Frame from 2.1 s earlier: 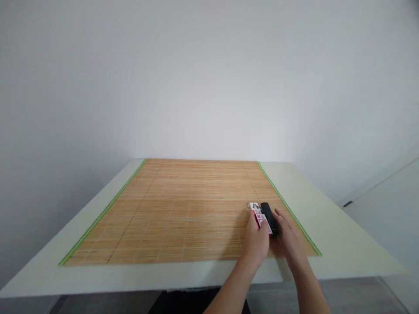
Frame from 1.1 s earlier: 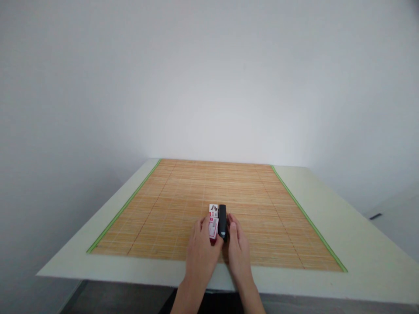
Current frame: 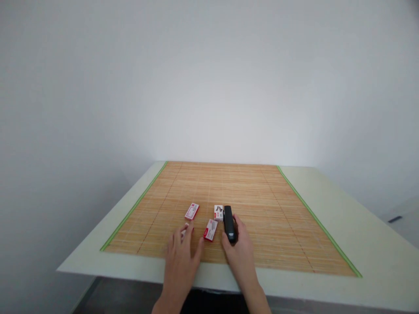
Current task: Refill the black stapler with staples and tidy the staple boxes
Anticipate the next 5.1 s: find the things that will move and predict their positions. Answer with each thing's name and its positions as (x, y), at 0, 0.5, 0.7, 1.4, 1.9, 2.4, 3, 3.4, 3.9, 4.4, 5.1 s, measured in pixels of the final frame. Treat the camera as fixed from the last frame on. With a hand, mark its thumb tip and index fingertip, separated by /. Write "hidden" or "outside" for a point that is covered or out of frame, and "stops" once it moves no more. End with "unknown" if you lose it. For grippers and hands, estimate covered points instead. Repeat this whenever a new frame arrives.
black stapler: (229, 223) (247, 235) (247, 238) (223, 225) (228, 226) (238, 226) stops
red and white staple box with grey picture: (211, 229) (222, 241) (221, 235) (222, 247) (222, 247) (222, 247) (227, 247) (230, 249) (227, 247) (221, 247) (210, 248)
left hand: (199, 238)/(194, 223) (224, 240)/(223, 224) (227, 230)/(225, 217) (221, 250)/(222, 232) (223, 250)/(221, 230) (217, 260)/(215, 240) (220, 257)/(225, 243) (220, 258)/(223, 239) (208, 254)/(211, 244) (213, 258)/(213, 230) (207, 257)/(212, 244)
right hand: (225, 231)/(233, 215) (251, 245)/(248, 230) (251, 247)/(249, 232) (227, 231)/(218, 221) (244, 217)/(243, 209) (276, 238)/(274, 230) (244, 249)/(236, 250) (252, 247)/(244, 248) (236, 256)/(230, 242) (222, 227)/(220, 228) (215, 240)/(213, 244)

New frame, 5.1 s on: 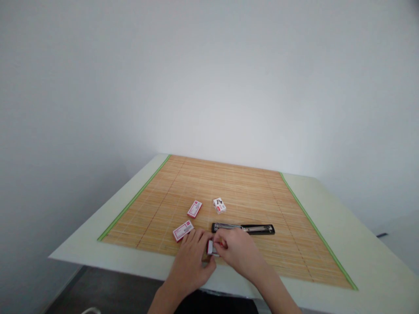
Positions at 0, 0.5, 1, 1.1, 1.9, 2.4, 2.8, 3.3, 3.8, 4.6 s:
black stapler: (242, 229) (242, 229) (242, 229) (242, 229) (242, 229) (243, 230) (230, 227) (223, 225) (241, 236) (242, 237)
red and white staple box with grey picture: (213, 249) (212, 248) (227, 248) (228, 249) (224, 246) (225, 246) (225, 246) (225, 246) (215, 243) (216, 245)
left hand: (209, 257)/(215, 245) (207, 257)/(214, 247) (208, 256)/(215, 244) (210, 256)/(216, 242) (216, 255)/(223, 239) (215, 249)/(222, 231) (215, 248)/(221, 232) (219, 254)/(223, 235) (215, 249)/(212, 249) (211, 237)/(200, 220)
right hand: (219, 241)/(216, 244) (221, 248)/(217, 251) (238, 250)/(236, 243) (237, 256)/(233, 245) (229, 253)/(226, 234) (277, 234)/(270, 228) (243, 218)/(240, 211) (228, 228)/(218, 219) (242, 229)/(243, 225) (242, 231)/(243, 229)

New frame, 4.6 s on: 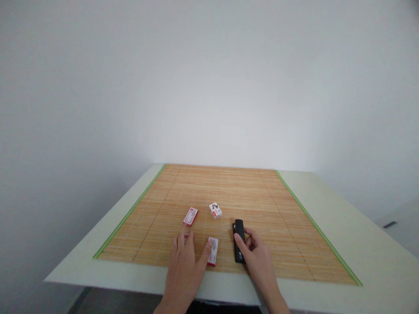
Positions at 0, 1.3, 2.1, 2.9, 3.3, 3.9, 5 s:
black stapler: (239, 241) (240, 241) (239, 241) (239, 241) (239, 242) (208, 237) (180, 229)
red and white staple box with grey picture: (212, 251) (168, 238) (173, 236) (172, 238) (172, 238) (172, 238) (170, 233)
red and white staple box: (191, 216) (172, 216) (171, 216) (171, 216) (170, 216) stops
red and white staple box: (185, 237) hidden hidden (162, 234) hidden hidden hidden
small white box with black print: (215, 210) (215, 210) (215, 210) (216, 209) (181, 214) (178, 216) (175, 215)
left hand: (207, 243)/(196, 227) (176, 233)/(177, 219) (177, 234)/(175, 213) (220, 218)/(224, 208) (179, 219)/(188, 211) (165, 218)/(166, 210) (164, 221)/(163, 214)
right hand: (238, 234)/(240, 232) (239, 236)/(241, 232) (240, 236)/(241, 233) (239, 236)/(240, 233) (238, 236)/(240, 233) (211, 259)/(209, 248) (178, 250)/(184, 226)

